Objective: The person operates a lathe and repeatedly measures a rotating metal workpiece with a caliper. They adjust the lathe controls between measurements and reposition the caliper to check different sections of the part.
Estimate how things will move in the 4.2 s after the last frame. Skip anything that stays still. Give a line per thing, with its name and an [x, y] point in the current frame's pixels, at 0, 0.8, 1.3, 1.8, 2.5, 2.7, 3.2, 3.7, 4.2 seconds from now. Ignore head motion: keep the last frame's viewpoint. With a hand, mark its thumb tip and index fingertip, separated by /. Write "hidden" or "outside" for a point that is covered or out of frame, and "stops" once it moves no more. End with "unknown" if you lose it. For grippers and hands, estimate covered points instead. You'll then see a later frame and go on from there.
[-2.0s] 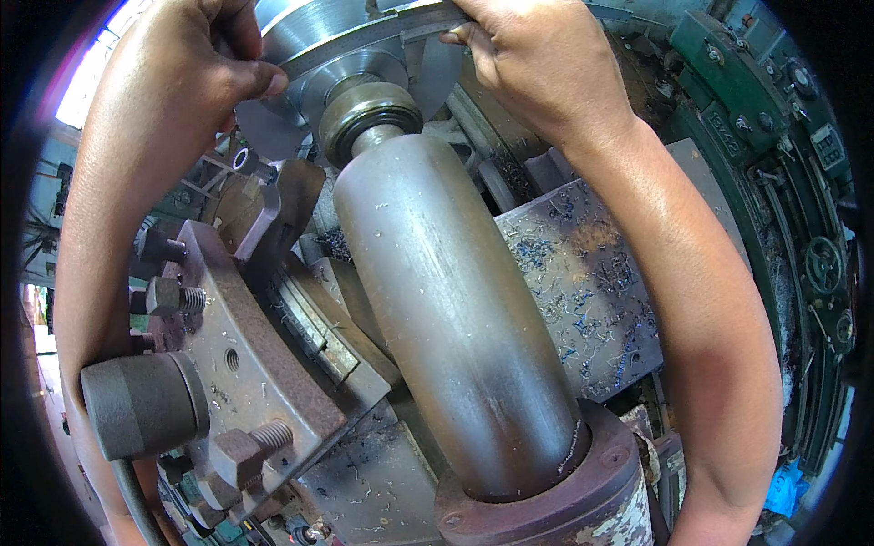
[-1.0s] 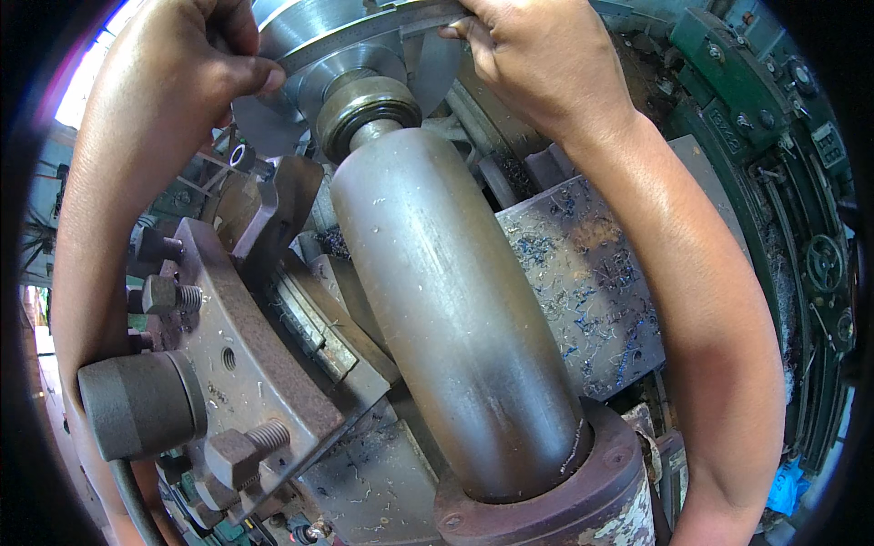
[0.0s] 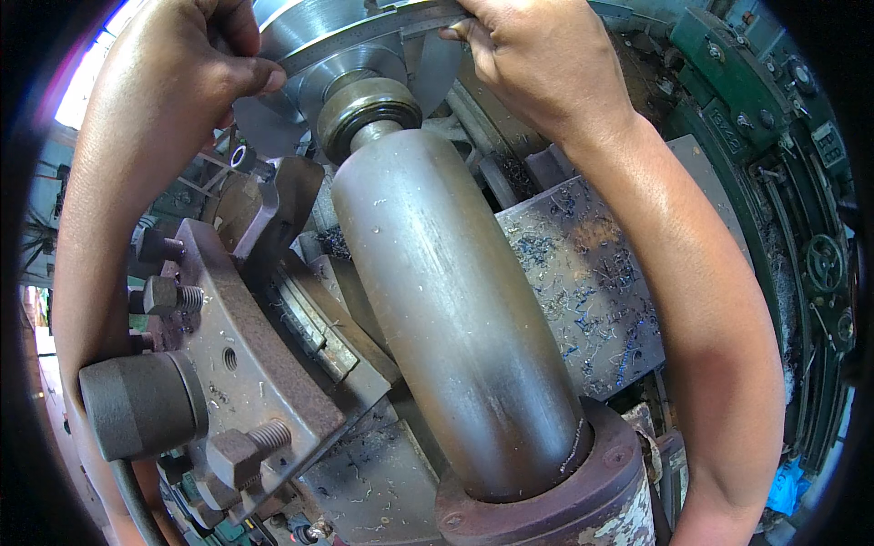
steel vernier caliper: [414, 18] hidden hidden outside [334, 531] stops
spoked carriage handwheel: hidden hidden [248, 356] [248, 356] [248, 356] [248, 356] [287, 352] [299, 352] [292, 359]

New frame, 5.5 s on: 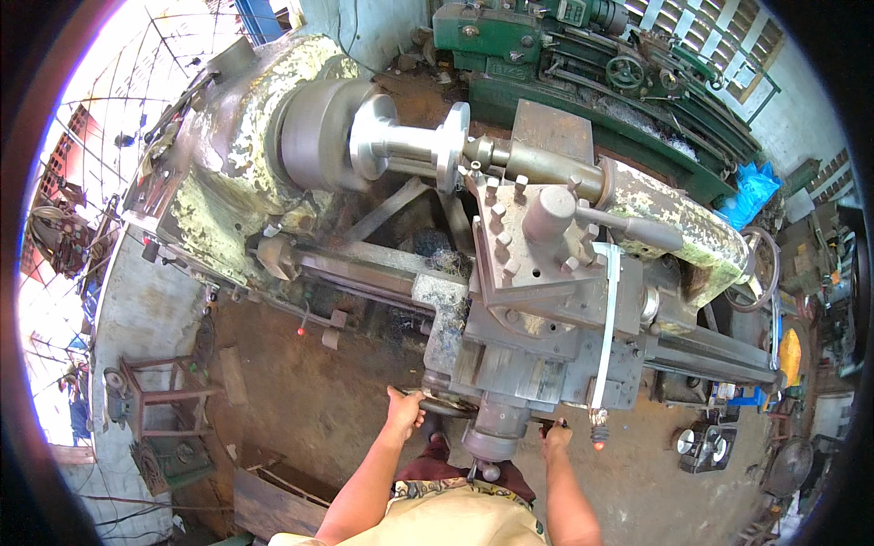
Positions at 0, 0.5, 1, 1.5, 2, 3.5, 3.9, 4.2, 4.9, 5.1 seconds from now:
spoked carriage handwheel: [440, 404] [435, 403] [422, 399] [436, 396] [426, 398] stops
feed lever with black knob: [559, 423] [555, 420] [536, 419] [548, 418] stops
left hand: [422, 395]/[388, 390] [418, 388]/[401, 387] [403, 382]/[376, 379] [423, 395]/[385, 379] [418, 394]/[389, 380] [430, 516]/[429, 518] [471, 513]/[463, 510] [474, 518]/[464, 519] [478, 496]/[468, 488] [448, 523]/[442, 517]
right hand: [559, 416]/[552, 422] [554, 410]/[545, 418] [535, 405]/[528, 411] [538, 413]/[541, 405] [547, 426]/[551, 417] [594, 388]/[595, 383] [576, 437]/[577, 423] [589, 478]/[593, 475] [568, 467]/[568, 463] [557, 478]/[558, 475]

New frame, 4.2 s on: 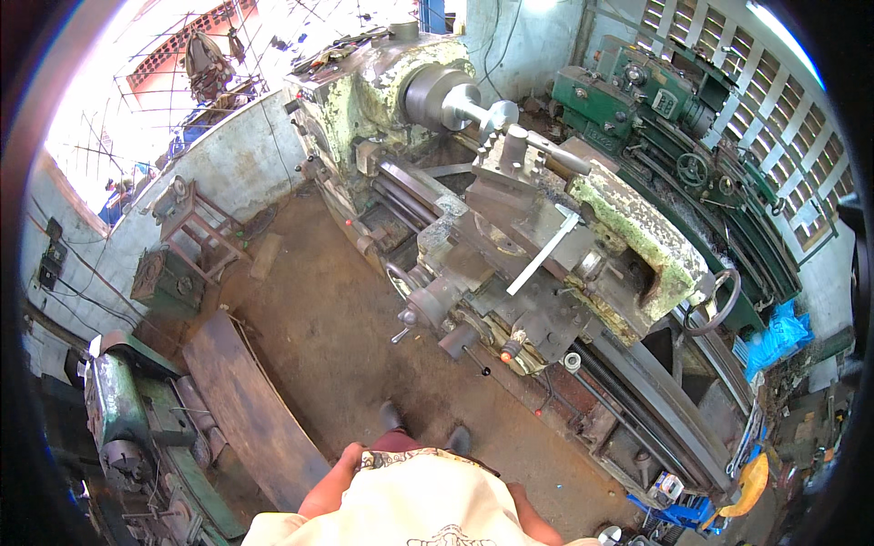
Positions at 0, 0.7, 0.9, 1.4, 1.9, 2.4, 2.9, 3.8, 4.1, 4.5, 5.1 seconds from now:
left hand: [373, 448]/[365, 447] [390, 421]/[387, 413] [350, 437]/[349, 433] [327, 437]/[324, 443] [363, 436]/[357, 434] [364, 442]/[359, 438] [362, 443]/[355, 440] [363, 442]/[356, 439] [358, 439]/[352, 441] stops
right hand: [496, 490]/[502, 491] [482, 456]/[485, 455] [467, 461]/[470, 461] [454, 469]/[458, 471] [468, 471]/[470, 473] stops

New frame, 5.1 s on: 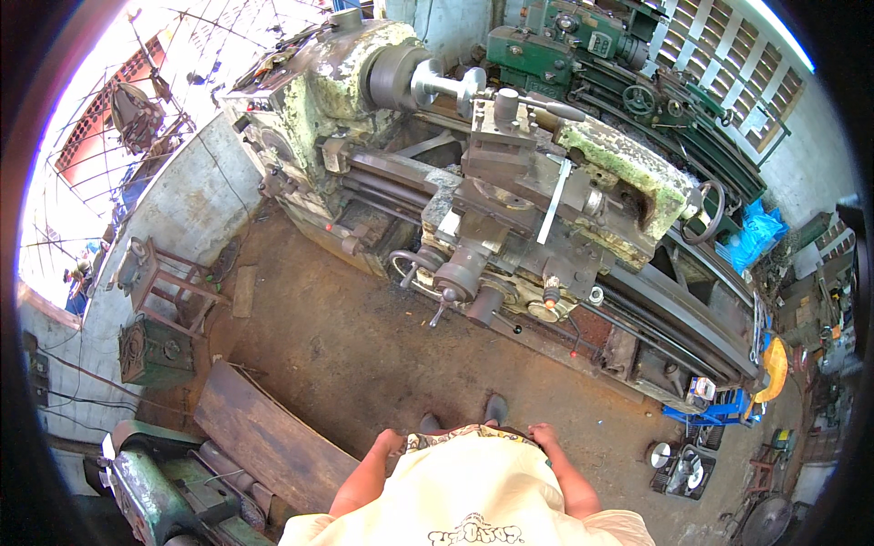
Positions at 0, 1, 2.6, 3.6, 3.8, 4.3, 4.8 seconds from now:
left hand: [408, 439]/[403, 444] [405, 440]/[400, 447] [391, 445]/[387, 448] [382, 439]/[377, 437] [390, 418]/[387, 417] [393, 355]/[391, 356] [407, 338]/[408, 340]
right hand: [526, 427]/[527, 428] [525, 428]/[527, 429] [509, 427]/[512, 432] [519, 364]/[517, 366] [520, 353]/[514, 356] [520, 342]/[512, 342] [522, 340]/[513, 342]

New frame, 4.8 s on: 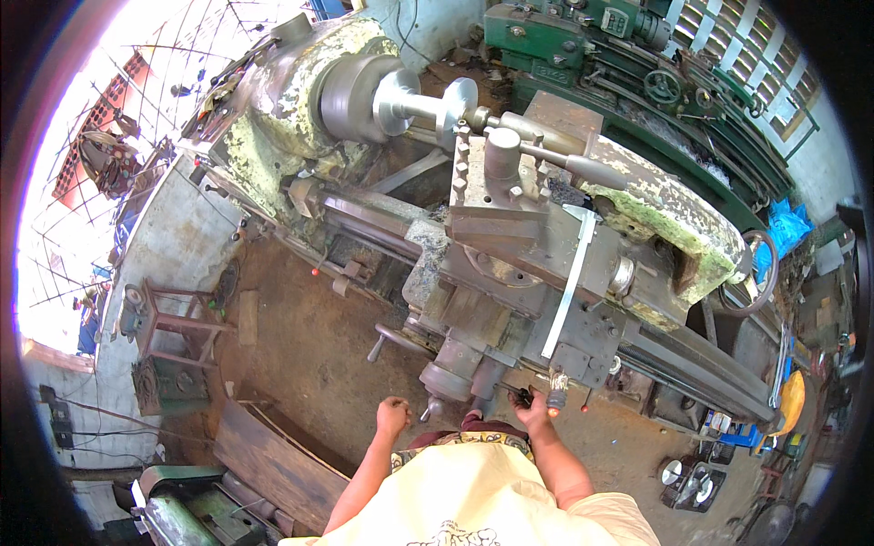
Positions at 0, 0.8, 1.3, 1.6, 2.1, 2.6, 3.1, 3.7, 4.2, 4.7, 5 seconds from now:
left hand: [405, 402]/[407, 402] [411, 331]/[380, 333] [405, 328]/[370, 329] [408, 331]/[371, 331] [405, 331]/[376, 333] [403, 330]/[369, 331] [400, 332]/[374, 333] [395, 341]/[368, 337] [396, 342]/[367, 338] [396, 338]/[375, 336] [397, 337]/[378, 337]
right hand: [531, 386]/[522, 388] [539, 397]/[532, 400] [569, 402]/[570, 402] [561, 381]/[564, 379] [556, 380]/[558, 380] stops

